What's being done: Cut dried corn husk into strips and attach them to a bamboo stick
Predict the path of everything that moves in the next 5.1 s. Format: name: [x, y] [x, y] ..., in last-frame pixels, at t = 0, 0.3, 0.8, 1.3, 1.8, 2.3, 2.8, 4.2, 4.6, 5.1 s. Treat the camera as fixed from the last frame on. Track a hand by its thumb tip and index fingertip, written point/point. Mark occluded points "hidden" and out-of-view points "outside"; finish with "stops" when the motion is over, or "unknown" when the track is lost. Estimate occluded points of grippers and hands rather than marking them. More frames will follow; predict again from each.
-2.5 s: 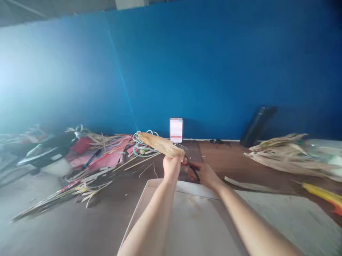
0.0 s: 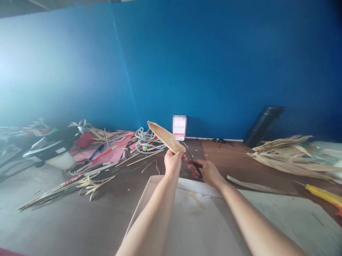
dried corn husk: [166, 137] [171, 132] [185, 132] [179, 129] [178, 129] [186, 132] [194, 137] [196, 136] stops
left hand: [183, 150]/[181, 150] [178, 150]/[178, 153] [179, 148]/[180, 153] [179, 148]/[178, 153] [182, 150]/[182, 153] [182, 152]/[182, 156] [184, 153]/[183, 156] [180, 150]/[180, 152] [178, 149]/[179, 148] [177, 148]/[178, 146]

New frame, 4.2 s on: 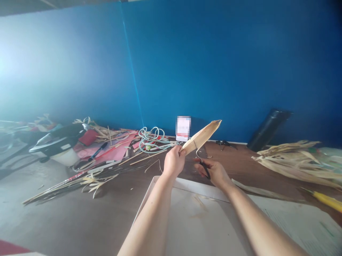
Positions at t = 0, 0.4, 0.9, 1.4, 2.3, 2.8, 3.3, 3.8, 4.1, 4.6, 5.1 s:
dried corn husk: [201, 137] [202, 138] [203, 138] [203, 140] [190, 132] [180, 132] stops
left hand: [184, 151]/[184, 153] [182, 150]/[183, 149] [181, 149]/[182, 147] [180, 148]/[181, 145] [185, 152]/[185, 153] [186, 150]/[185, 150] stops
right hand: [196, 165]/[193, 160] [195, 164]/[193, 162] [194, 165]/[193, 162] [194, 166]/[192, 162] [193, 166]/[192, 163] stops

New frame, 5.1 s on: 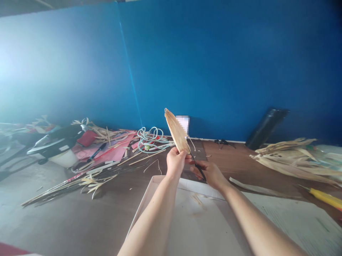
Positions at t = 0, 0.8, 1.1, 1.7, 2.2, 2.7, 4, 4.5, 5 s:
dried corn husk: [177, 132] [182, 134] [181, 135] [177, 138] [180, 137] [181, 138] [188, 139] [194, 138] [168, 134]
black-handled scissors: [196, 164] [198, 164] [198, 164] [196, 166] [197, 165] [197, 165] [208, 156] [207, 156] [198, 160]
left hand: [186, 150]/[186, 150] [190, 152]/[189, 152] [190, 152]/[190, 152] [183, 148]/[183, 149] [186, 149]/[185, 150] [187, 149]/[186, 151] [190, 153]/[190, 155] [197, 158]/[196, 158] [180, 147]/[179, 149]
right hand: [192, 168]/[188, 164] [192, 167]/[191, 168] [193, 166]/[189, 164] [191, 169]/[189, 164] [193, 168]/[190, 166] [192, 168]/[192, 171] [200, 158]/[198, 154] [198, 160]/[199, 155] [193, 163]/[191, 162]

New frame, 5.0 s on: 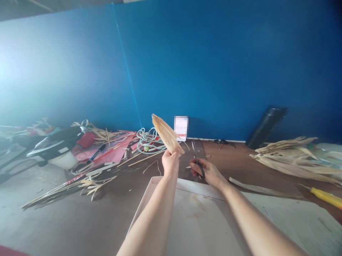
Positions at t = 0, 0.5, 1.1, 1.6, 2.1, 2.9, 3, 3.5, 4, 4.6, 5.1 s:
dried corn husk: [167, 134] [160, 143] [163, 144] [162, 144] [162, 143] [164, 136] [164, 135] [169, 131] [178, 131] [198, 137] [199, 139]
black-handled scissors: [197, 161] [192, 169] [193, 165] [193, 164] [194, 164] [193, 165] [193, 165] [192, 165] [193, 165] [198, 161] [199, 161]
left hand: [179, 148]/[178, 150] [181, 147]/[179, 147] [184, 148]/[181, 148] [184, 148]/[181, 148] [183, 148]/[181, 148] [180, 147]/[179, 148] [180, 147]/[179, 148] [179, 147]/[180, 150] [182, 150]/[183, 153] [184, 151]/[185, 155] [185, 151]/[186, 154]
right hand: [192, 164]/[190, 163] [187, 174]/[185, 170] [189, 169]/[187, 167] [189, 169]/[187, 167] [189, 169]/[187, 166] [188, 170]/[187, 167] [188, 170]/[187, 167] [188, 171]/[186, 166] [189, 170]/[187, 164] [192, 165]/[190, 162] [193, 164]/[190, 162]

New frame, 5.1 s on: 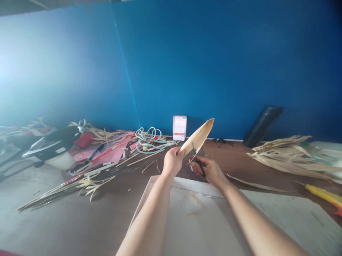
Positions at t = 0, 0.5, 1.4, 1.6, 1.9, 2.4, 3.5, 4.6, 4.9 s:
dried corn husk: [198, 138] [197, 138] [197, 140] [197, 140] [197, 141] [197, 141] [182, 130] stops
black-handled scissors: [198, 160] [198, 160] [196, 160] [196, 161] [196, 161] [196, 161] [193, 165] stops
white hot glue stick: hidden hidden hidden hidden hidden hidden [175, 141] [179, 147] [180, 146]
left hand: [184, 151]/[185, 153] [184, 150]/[185, 154] [181, 149]/[181, 152] [179, 149]/[179, 149] [178, 148]/[179, 149] [179, 149]/[179, 149] [184, 149]/[183, 151] stops
right hand: [192, 162]/[189, 161] [193, 163]/[189, 161] [192, 163]/[189, 163] [191, 164]/[189, 162] [190, 164]/[189, 162] [190, 164]/[189, 162] [189, 168]/[185, 162] stops

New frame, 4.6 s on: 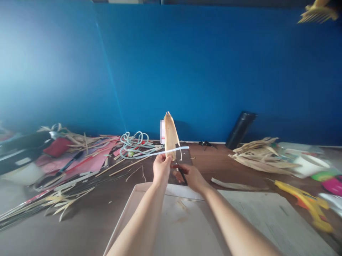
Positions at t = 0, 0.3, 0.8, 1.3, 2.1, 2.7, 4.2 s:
dried corn husk: [170, 135] [171, 135] [170, 136] [174, 135] [176, 140] [181, 145] [181, 137]
black-handled scissors: [179, 171] [180, 170] [181, 171] [185, 163] [206, 153] [203, 153] [184, 169]
white hot glue stick: [166, 151] [167, 151] [167, 152] [165, 152] [167, 154] [168, 156] [168, 130]
left hand: [172, 155]/[171, 156] [172, 155]/[171, 155] [173, 155]/[171, 156] [172, 155]/[171, 157] [173, 156]/[172, 158] [176, 159]/[176, 161] [177, 155]/[174, 156]
right hand: [175, 174]/[172, 168] [175, 173]/[173, 168] [175, 174]/[173, 169] [179, 165]/[178, 162] [199, 152]/[197, 148] [196, 152]/[196, 148] [182, 169]/[177, 166]

